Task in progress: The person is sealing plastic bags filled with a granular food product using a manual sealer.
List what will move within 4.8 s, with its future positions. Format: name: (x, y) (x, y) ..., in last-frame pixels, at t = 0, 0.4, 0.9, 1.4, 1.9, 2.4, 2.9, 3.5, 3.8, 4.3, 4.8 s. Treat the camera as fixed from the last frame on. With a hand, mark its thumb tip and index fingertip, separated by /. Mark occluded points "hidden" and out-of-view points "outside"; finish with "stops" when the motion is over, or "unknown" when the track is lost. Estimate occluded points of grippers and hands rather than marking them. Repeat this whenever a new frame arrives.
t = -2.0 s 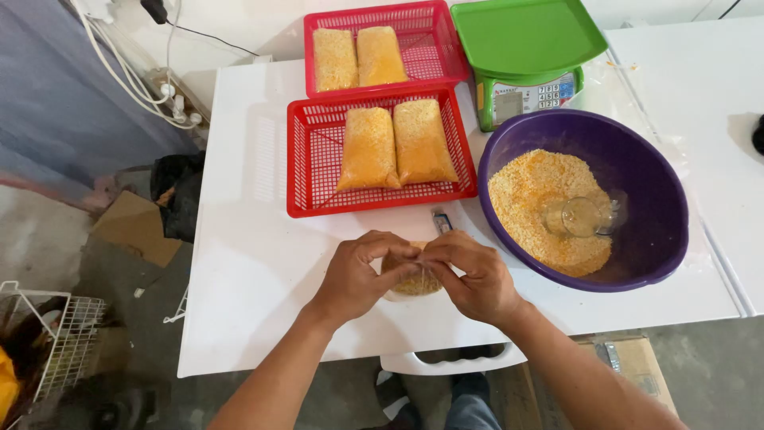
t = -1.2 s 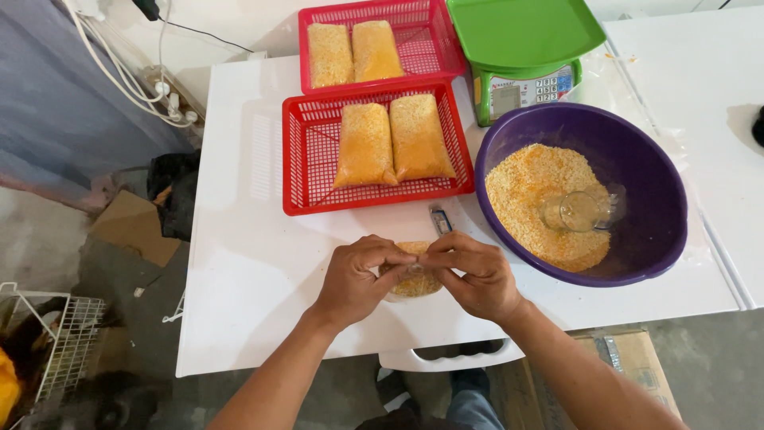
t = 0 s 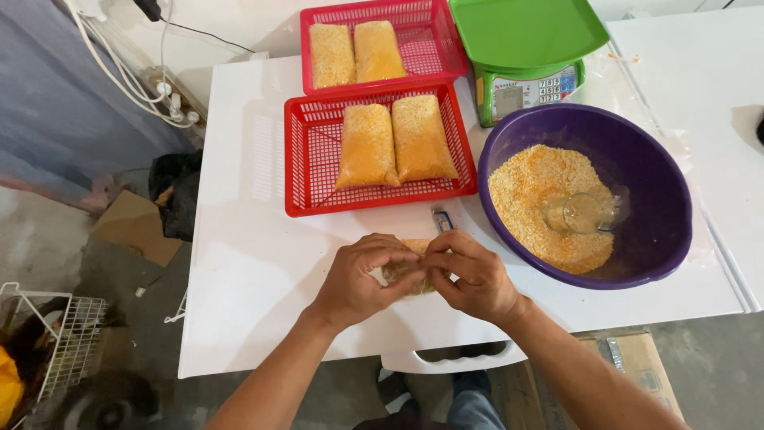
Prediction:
left hand: (416, 279)/(417, 260) (412, 269)/(412, 260) (416, 272)/(416, 254) (413, 280)/(411, 269) (417, 283)/(411, 280) (415, 281)/(411, 265) (413, 278)/(407, 270) (409, 285)/(407, 272) (414, 289)/(412, 258) (406, 273)/(402, 268) (402, 277)/(402, 270)
right hand: (432, 268)/(424, 265) (426, 273)/(431, 242) (433, 269)/(428, 263) (433, 277)/(426, 267) (432, 285)/(431, 275) (430, 284)/(436, 279) (430, 285)/(435, 279) (423, 277)/(426, 269) (427, 278)/(429, 274) (430, 271)/(428, 266) (433, 270)/(423, 266)

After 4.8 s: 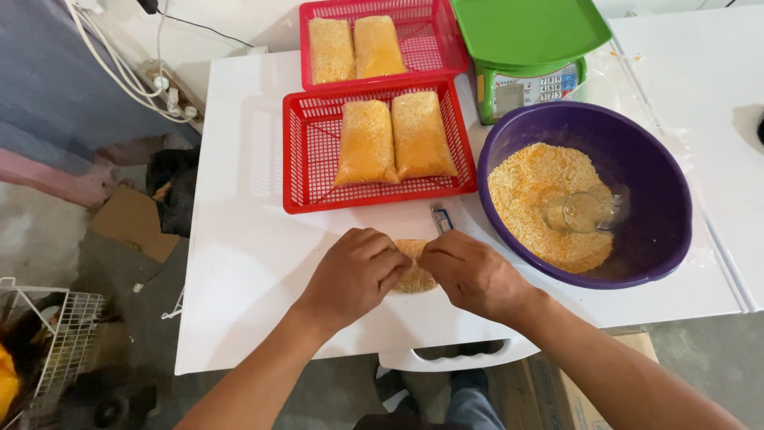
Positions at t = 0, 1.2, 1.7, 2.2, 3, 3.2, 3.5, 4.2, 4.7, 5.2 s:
clear plastic bag of yellow grain: (413, 268) (414, 263) (414, 265) (411, 303) (406, 307) (405, 307) (405, 307) (415, 256) (411, 255) (409, 258)
left hand: (403, 274)/(403, 267) (406, 277)/(396, 278) (405, 277)/(400, 275) (409, 265)/(404, 264) (395, 246)/(397, 250) (394, 250)/(397, 249) (400, 255)/(396, 253) (402, 262)/(393, 264) (397, 256)/(395, 255) (406, 255)/(403, 243)
right hand: (434, 267)/(424, 263) (436, 286)/(425, 268) (428, 272)/(427, 269) (428, 265)/(427, 260) (416, 247)/(414, 246) (417, 250)/(415, 248) (415, 257)/(417, 252) (442, 275)/(425, 258) stops

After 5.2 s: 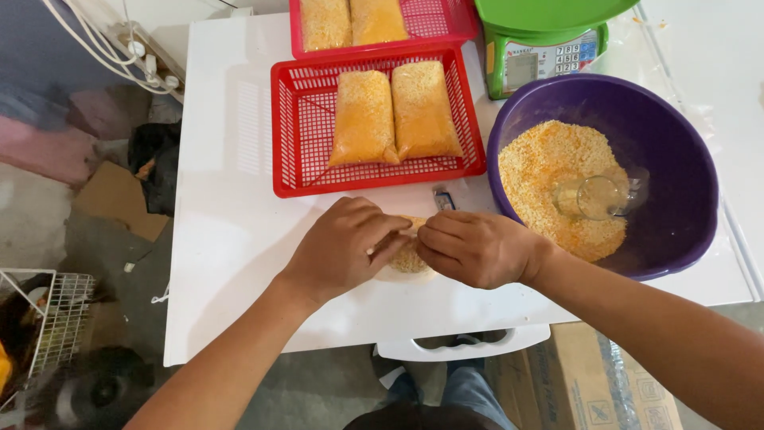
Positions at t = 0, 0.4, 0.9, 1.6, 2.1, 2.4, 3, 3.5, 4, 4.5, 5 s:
left hand: (404, 245)/(401, 231) (409, 247)/(404, 239) (403, 240)/(392, 237) (406, 256)/(406, 242) (401, 245)/(397, 239) (409, 246)/(406, 234) (402, 254)/(401, 241) (403, 249)/(400, 239) (394, 257)/(404, 246) (406, 256)/(400, 246) (407, 261)/(398, 251)
right hand: (441, 264)/(423, 244) (440, 262)/(423, 246) (442, 267)/(424, 250) (442, 264)/(422, 244) (440, 251)/(430, 239) (434, 248)/(428, 236) (421, 247)/(421, 235) (423, 245)/(421, 236) (432, 258)/(423, 246) (437, 271)/(421, 251) (421, 272)/(415, 260)

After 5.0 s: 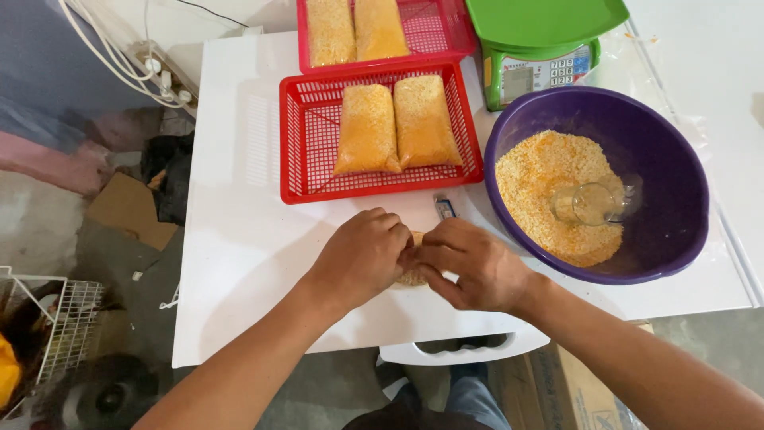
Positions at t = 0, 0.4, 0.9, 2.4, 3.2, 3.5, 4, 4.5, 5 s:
clear plastic bag of yellow grain: (413, 262) (418, 263) (411, 262) (404, 264) (408, 255) (414, 253) (472, 271) (532, 286) (597, 310)
left hand: (408, 262)/(399, 252) (396, 257)/(394, 250) (399, 271)/(399, 245) (401, 267)/(399, 252) (402, 244)/(403, 237) (406, 241)/(407, 234) (462, 263)/(467, 254) (521, 272)/(524, 268) (586, 290)/(587, 284)
right hand: (421, 271)/(416, 259) (416, 257)/(417, 248) (420, 251)/(419, 251) (420, 258)/(419, 255) (424, 242)/(423, 240) (430, 237)/(426, 232) (492, 255)/(490, 252) (552, 269)/(548, 265) (620, 287)/(618, 283)

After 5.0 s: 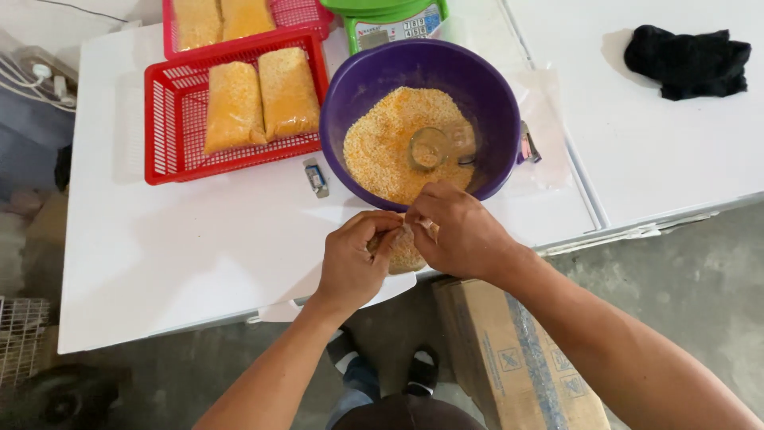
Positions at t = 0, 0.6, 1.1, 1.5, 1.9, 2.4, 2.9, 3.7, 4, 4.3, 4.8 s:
clear plastic bag of yellow grain: (403, 248) (439, 243) (430, 247) (330, 241) (283, 215) (276, 213) (267, 208) (266, 208) (265, 209) (268, 209) (275, 209)
metal and purple stapler: (529, 145) (523, 138) (552, 128) (458, 114) (283, 152) (240, 171) (245, 177) (246, 177) (251, 179) (249, 180) (264, 188)
left hand: (397, 232)/(398, 227) (426, 235)/(425, 230) (416, 240)/(413, 236) (313, 237)/(312, 233) (267, 210)/(265, 204) (267, 204)/(264, 193) (257, 200)/(254, 192) (257, 207)/(250, 196) (255, 206)/(248, 197) (257, 208)/(253, 202) (264, 215)/(264, 198)
right hand: (416, 225)/(415, 222) (517, 148)/(535, 140) (559, 129)/(546, 133) (469, 91)/(440, 118) (307, 136)/(291, 155) (263, 150)/(272, 172) (270, 156)/(280, 177) (267, 168)/(284, 178) (271, 171)/(287, 178) (263, 173)/(287, 180) (276, 165)/(296, 190)

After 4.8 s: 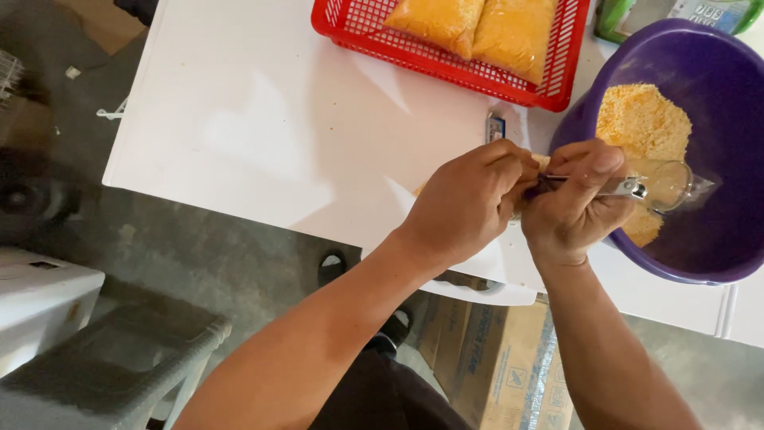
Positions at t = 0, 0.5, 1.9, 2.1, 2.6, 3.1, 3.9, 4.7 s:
clear plastic bag of yellow grain: (524, 191) (528, 191) (526, 118) stops
metal and purple stapler: (589, 186) (591, 184) (522, 164) (514, 166) (527, 218) (520, 265) (527, 237) (506, 223)
small blue staple box: (495, 128) (495, 128) hidden hidden (525, 191) (491, 234) (496, 234) (470, 212)
left hand: (511, 193)/(531, 176) (508, 194)/(516, 181) (552, 80)/(544, 8) (544, 118)/(524, 16) (490, 198)/(485, 142) (478, 246)/(487, 220) (521, 261)/(528, 231) (487, 235)/(471, 221)
right hand: (608, 158)/(561, 180) (619, 171)/(574, 181) (527, 173)/(535, 149) (518, 170)/(526, 142) (521, 212)/(538, 206) (513, 261)/(517, 244) (512, 228)/(497, 230) (492, 209)/(482, 215)

